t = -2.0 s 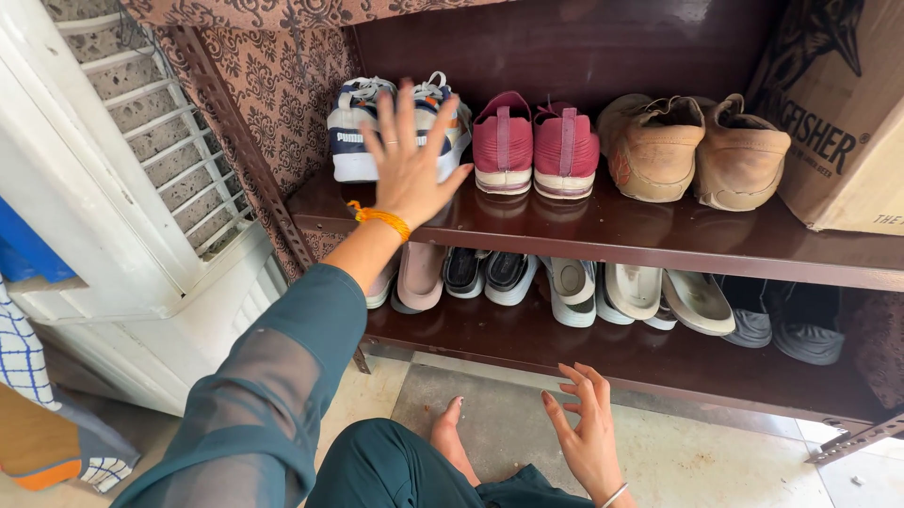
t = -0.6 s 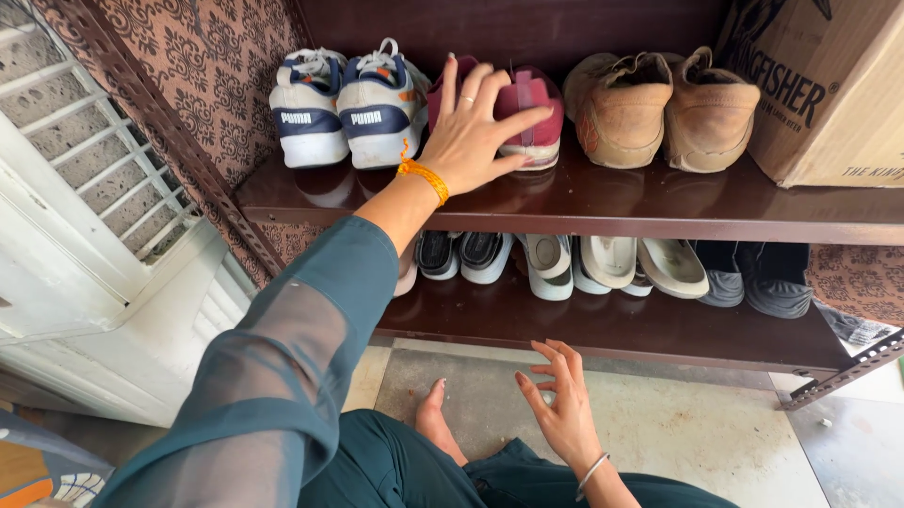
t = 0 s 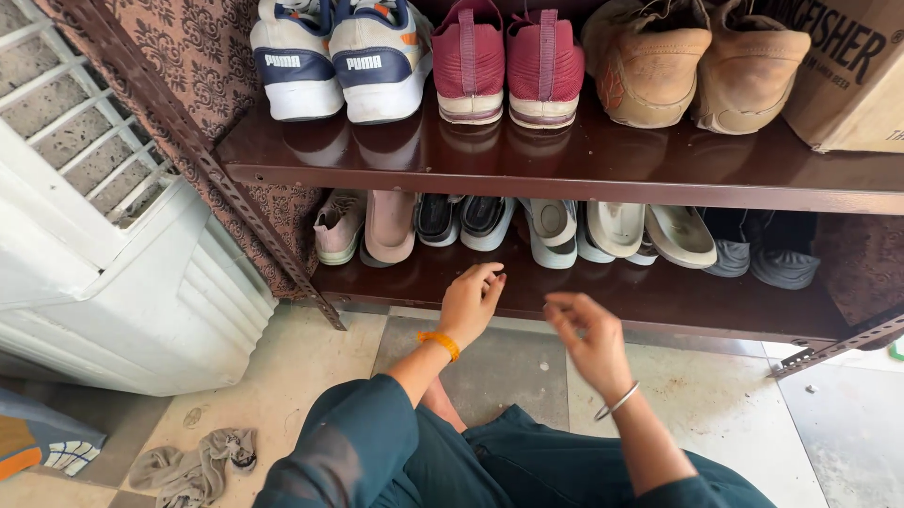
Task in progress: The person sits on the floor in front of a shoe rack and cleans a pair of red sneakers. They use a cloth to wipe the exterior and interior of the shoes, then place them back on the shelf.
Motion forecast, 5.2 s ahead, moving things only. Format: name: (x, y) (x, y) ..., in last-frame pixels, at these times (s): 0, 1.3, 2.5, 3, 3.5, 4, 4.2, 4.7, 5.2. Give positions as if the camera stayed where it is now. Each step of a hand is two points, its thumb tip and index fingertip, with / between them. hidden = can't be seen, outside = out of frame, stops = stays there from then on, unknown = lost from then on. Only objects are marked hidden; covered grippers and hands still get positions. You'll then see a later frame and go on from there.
left hand: (511, 274)/(511, 268) (373, 280)/(372, 288) (563, 391)/(584, 350) (556, 294)/(537, 249) (559, 361)/(561, 321) (504, 303)/(493, 262) (508, 307)/(493, 263) stops
right hand: (549, 315)/(551, 301) (527, 327)/(532, 307) (612, 280)/(635, 259) (620, 276)/(627, 263) (616, 281)/(620, 270) (487, 323)/(505, 274) (500, 315)/(519, 264) (712, 342)/(768, 320) (616, 307)/(636, 272)

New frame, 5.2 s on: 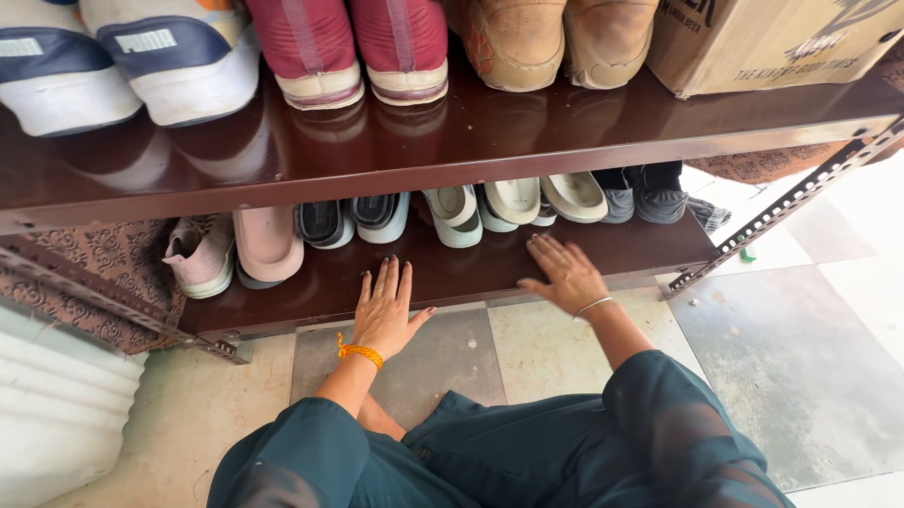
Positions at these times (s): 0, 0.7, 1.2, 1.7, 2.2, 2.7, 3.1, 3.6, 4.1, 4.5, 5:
left hand: (433, 307)/(406, 260) (454, 263)/(418, 223) (493, 356)/(490, 303) (429, 326)/(414, 274) (433, 328)/(421, 273) (428, 328)/(421, 285) (424, 300)/(422, 296) (401, 286)/(398, 273) (455, 355)/(459, 319) (407, 311)/(390, 270) (345, 331)/(313, 285)
right hand: (532, 278)/(544, 240) (591, 262)/(635, 238) (589, 260)/(630, 238) (455, 298)/(472, 251) (621, 249)/(673, 246) (604, 241)/(650, 229) (603, 240)/(645, 225) (595, 247)/(629, 226) (455, 352)/(445, 282) (458, 341)/(446, 276) (466, 336)/(451, 274)

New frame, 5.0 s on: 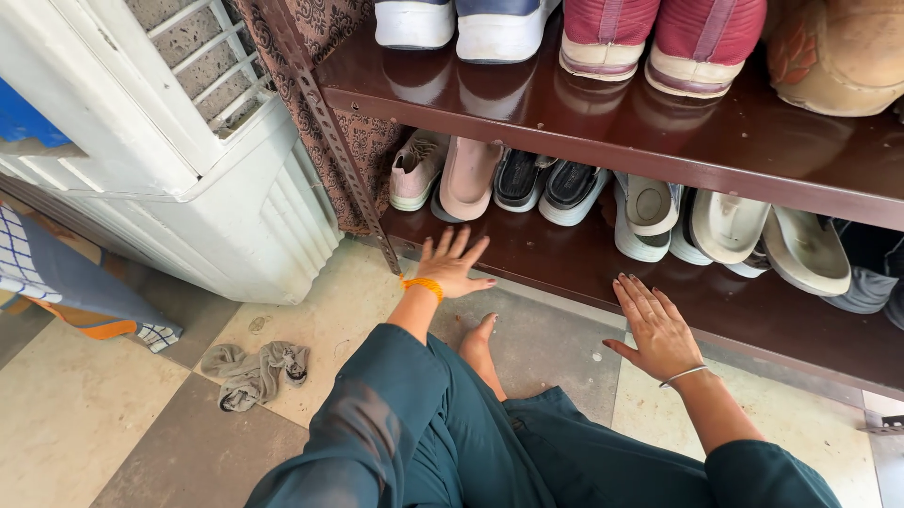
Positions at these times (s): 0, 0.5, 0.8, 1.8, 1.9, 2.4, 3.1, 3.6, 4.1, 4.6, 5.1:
crumpled grey cloth: (280, 361) (280, 361) (280, 361) (280, 361) (280, 361) (280, 361) (280, 361) (280, 361) (280, 361) (278, 365) (354, 293)
left hand: (496, 284)/(484, 236) (485, 249)/(491, 241) (514, 292)/(510, 247) (531, 333)/(541, 265) (533, 332)/(543, 266) (535, 328)/(550, 267) (540, 318)/(558, 265) (533, 312)/(552, 261) (443, 254)/(445, 252) (285, 375)/(272, 361) (336, 284)/(344, 266)
right hand: (603, 342)/(615, 278) (626, 334)/(646, 278) (627, 335)/(648, 279) (632, 331)/(656, 277) (632, 331)/(656, 278) (631, 331)/(654, 278) (630, 332)/(653, 279) (631, 333)/(652, 280) (634, 328)/(656, 272) (628, 330)/(651, 272) (626, 330)/(648, 274)

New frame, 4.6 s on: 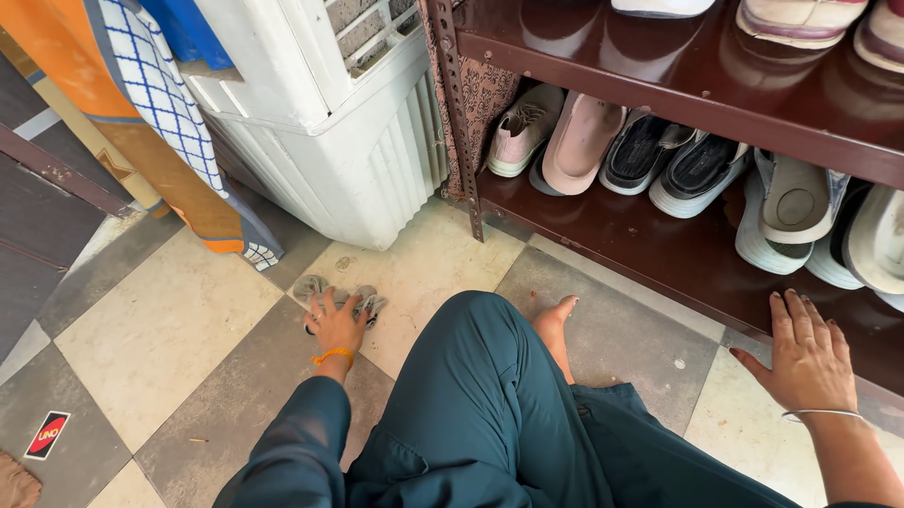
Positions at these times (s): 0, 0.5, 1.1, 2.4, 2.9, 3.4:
crumpled grey cloth: (362, 302) (447, 250) (825, 320) outside outside outside
left hand: (366, 313)/(358, 297) (432, 237)/(442, 221) (722, 348)/(742, 291) (650, 315)/(660, 275) stops
right hand: (732, 350)/(778, 293) (731, 349)/(776, 293) (820, 327)/(861, 303) outside outside outside

